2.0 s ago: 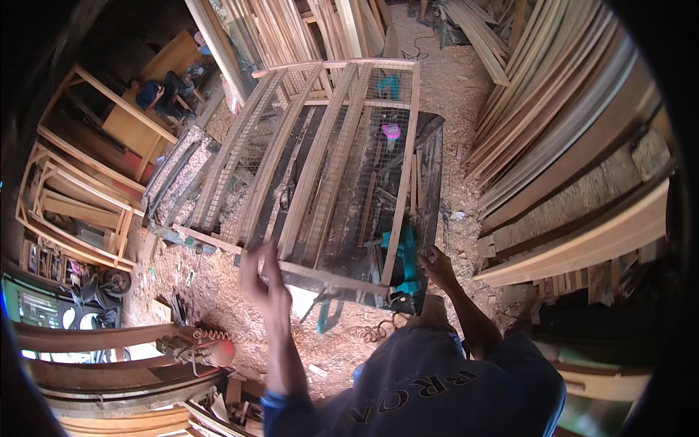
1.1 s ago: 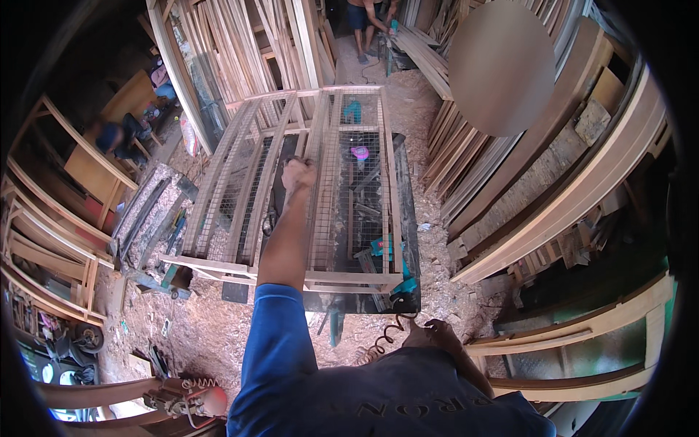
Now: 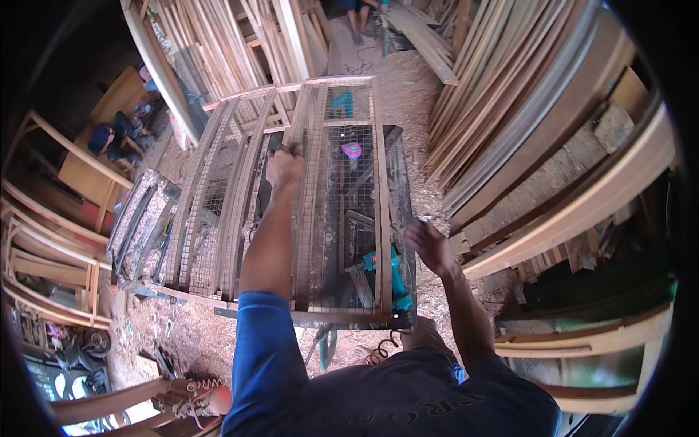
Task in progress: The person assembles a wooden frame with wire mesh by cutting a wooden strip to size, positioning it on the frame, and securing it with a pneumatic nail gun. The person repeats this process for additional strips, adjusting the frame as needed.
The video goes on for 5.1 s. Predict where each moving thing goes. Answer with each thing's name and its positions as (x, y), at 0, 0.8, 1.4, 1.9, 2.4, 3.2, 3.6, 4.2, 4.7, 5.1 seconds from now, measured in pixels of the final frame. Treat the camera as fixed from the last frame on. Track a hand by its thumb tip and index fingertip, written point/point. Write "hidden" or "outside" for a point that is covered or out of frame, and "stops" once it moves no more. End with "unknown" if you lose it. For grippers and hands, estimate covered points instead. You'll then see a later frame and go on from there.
wooden frame with wire mesh: (286, 197) (288, 198) (283, 203) (288, 208) (312, 210) (284, 199) stops
left hand: (301, 146)/(284, 150) (294, 140)/(289, 135) (294, 145)/(290, 137) (310, 140)/(300, 128) (486, 315)/(486, 287) (438, 403)/(437, 399) (436, 406)/(437, 404) outside/(309, 436) outside outside
right hand: (428, 224)/(412, 222) (390, 120)/(343, 127) (391, 117)/(344, 131) (475, 170)/(468, 165) (585, 388)/(580, 388) (574, 357)/(577, 359) (462, 424)/(461, 423) outside (402, 416)/(396, 408) (475, 307)/(470, 304)

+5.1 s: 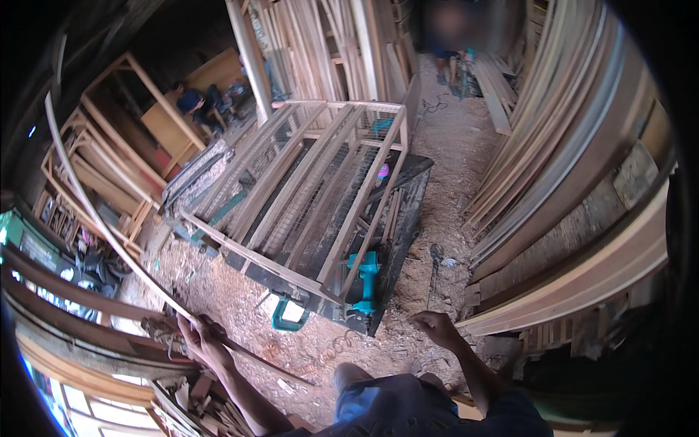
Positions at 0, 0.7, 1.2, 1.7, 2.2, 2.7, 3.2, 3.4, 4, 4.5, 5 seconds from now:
long thin wooden strip: (137, 268) (280, 222) (299, 195) (302, 158) (302, 162) (299, 165) (298, 166) (297, 160) (309, 178) (306, 181) (308, 167)
left hand: (191, 317)/(181, 307) (232, 309)/(228, 313) (247, 267)/(242, 263) (242, 246)/(241, 242) (245, 243)/(241, 244) (254, 237)/(246, 238) (273, 211)/(266, 206) (271, 210)/(267, 205) (287, 217)/(279, 209) (275, 223)/(274, 216) (279, 213)/(278, 209)
right hand: (414, 324)/(411, 319) (410, 219)/(406, 216) (377, 123)/(372, 119) (352, 102)/(346, 98) (346, 105)/(341, 103) (346, 105)/(340, 102) (344, 104)/(337, 102) (345, 99)/(338, 96) (357, 102)/(350, 101) stops

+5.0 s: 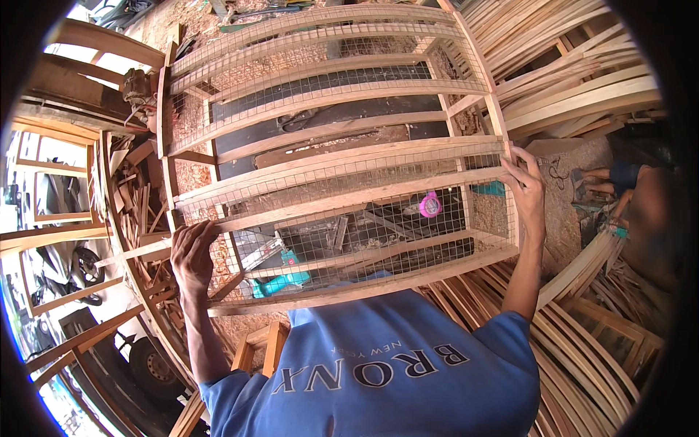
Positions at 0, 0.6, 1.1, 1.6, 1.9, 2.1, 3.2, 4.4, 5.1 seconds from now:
long thin wooden strip: (311, 204) (311, 209) (304, 210) (302, 206) (304, 206) (307, 206) (310, 197) (337, 169) (306, 173)
left hand: (210, 232)/(214, 224) (215, 234)/(215, 226) (219, 236)/(212, 226) (216, 233)/(211, 222) (217, 232)/(212, 222) (218, 231)/(214, 222) (213, 221)/(212, 216) (209, 197)/(207, 188) (219, 203)/(216, 191)
right hand: (504, 179)/(503, 159) (499, 174)/(502, 161) (500, 175)/(503, 162) (505, 171)/(505, 161) (507, 169)/(509, 157) (507, 168)/(510, 156) (478, 156)/(475, 137) (422, 161)/(420, 142) (427, 165)/(417, 142)

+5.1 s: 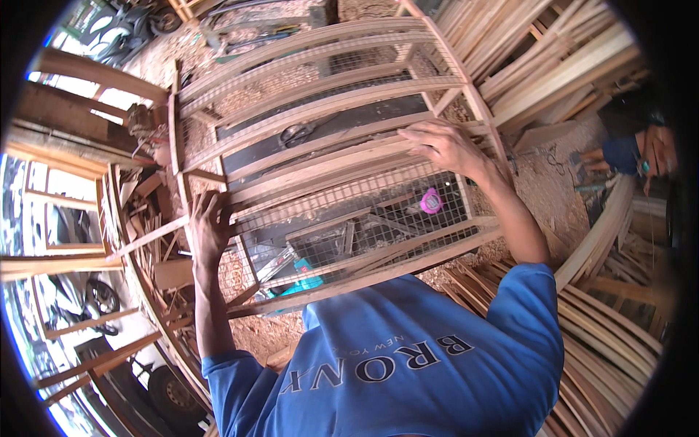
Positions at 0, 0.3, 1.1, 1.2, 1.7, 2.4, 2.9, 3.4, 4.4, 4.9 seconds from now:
long thin wooden strip: (306, 173) (287, 182) (316, 157) (335, 149) (377, 138) (317, 169) (261, 191) (218, 213) (202, 217) (218, 207)
left hand: (231, 209)/(227, 198) (230, 217)/(226, 199) (233, 201)/(236, 189) (239, 195)/(240, 183) (244, 189)/(242, 183) (241, 197)/(242, 186) (226, 213)/(232, 201) (177, 230)/(172, 216) (163, 231)/(164, 235) (174, 226)/(172, 228)
right hand: (413, 153)/(400, 134) (412, 153)/(397, 135) (459, 133)/(452, 106) (483, 125)/(480, 102) (486, 129)/(481, 118) (440, 150)/(433, 126) (293, 200)/(270, 185) (282, 198)/(267, 188) (274, 198)/(262, 186) (296, 250)/(288, 229)

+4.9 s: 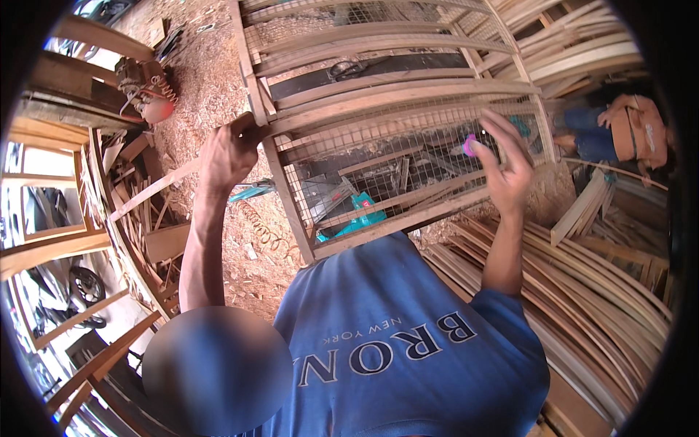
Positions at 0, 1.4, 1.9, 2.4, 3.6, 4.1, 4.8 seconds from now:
long thin wooden strip: (344, 105) (336, 116) (315, 118) (328, 118) (320, 116) (386, 40) (609, 252)
hand saw: hidden (492, 223) (393, 189) (267, 181) (500, 272) (543, 301) (539, 291)
left hand: (267, 127)/(254, 134) (265, 134)/(262, 135) (248, 138)/(245, 138) (251, 130)/(253, 133) (218, 153)/(220, 140) unknown
right hand: (478, 143)/(482, 121) (492, 244)/(496, 239) (379, 283)/(414, 243) (298, 255)/(301, 204) (435, 314)/(473, 304) (483, 318)/(486, 320) (489, 315)/(497, 300)

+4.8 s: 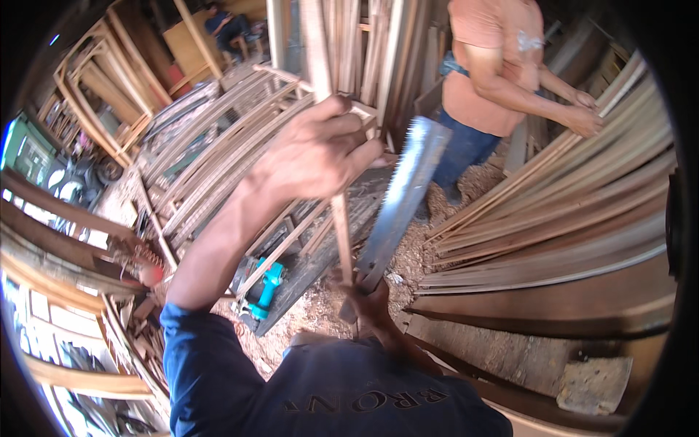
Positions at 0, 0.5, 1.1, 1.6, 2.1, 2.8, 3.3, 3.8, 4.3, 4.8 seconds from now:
long thin wooden strip: (323, 93) (305, 168) (343, 227) (365, 201) (384, 178) (387, 175) (390, 181) stops
hand saw: (399, 213) (393, 189) (400, 254) (426, 216) (435, 167) (423, 157) (413, 158) (412, 158) (416, 155) (408, 155)
left hand: (374, 162)/(366, 152) (322, 198)/(294, 166) (337, 250)/(337, 233) (358, 217)/(360, 205) (383, 183)/(385, 174) (395, 172)/(391, 164) stops
right hand: (336, 278)/(341, 259) (328, 262)/(340, 243) (384, 293)/(389, 294) (420, 252)/(424, 254) (448, 191)/(452, 194) (443, 169)/(449, 170) (438, 168)/(427, 158) (440, 168)/(426, 156) (436, 163)/(421, 151) (438, 171)/(423, 156)

